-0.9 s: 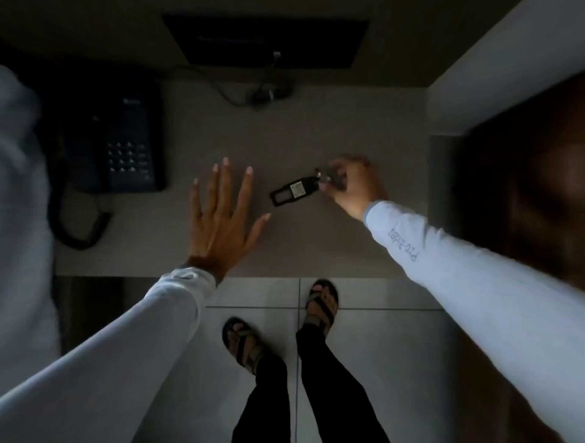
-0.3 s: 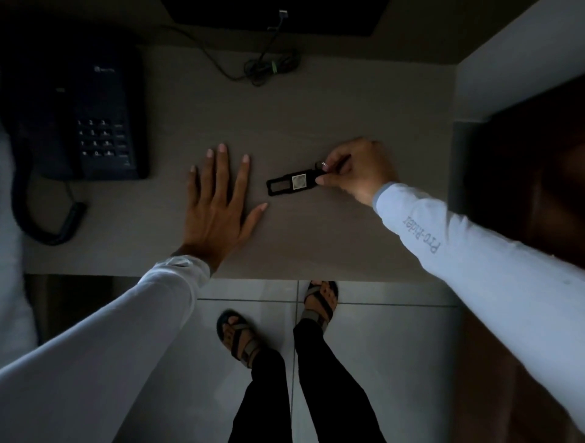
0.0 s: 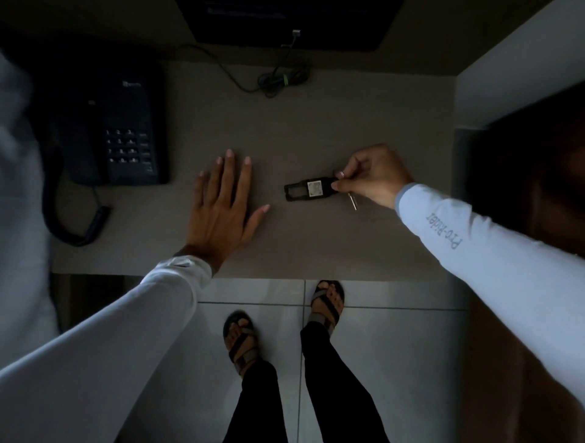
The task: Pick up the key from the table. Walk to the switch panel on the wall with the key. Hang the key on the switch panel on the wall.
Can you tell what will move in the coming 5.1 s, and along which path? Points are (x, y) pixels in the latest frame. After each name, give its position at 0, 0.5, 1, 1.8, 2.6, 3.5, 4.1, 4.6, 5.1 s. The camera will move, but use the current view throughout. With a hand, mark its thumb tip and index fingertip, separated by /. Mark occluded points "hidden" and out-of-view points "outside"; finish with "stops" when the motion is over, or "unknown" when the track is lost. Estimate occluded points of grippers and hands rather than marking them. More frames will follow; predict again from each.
key with black tag: (315, 188) (386, 108) hidden hidden hidden hidden hidden hidden hidden
left hand: (266, 202)/(240, 159) (244, 107)/outside unknown
right hand: (335, 189)/(346, 183) (415, 86)/(448, 68) unknown

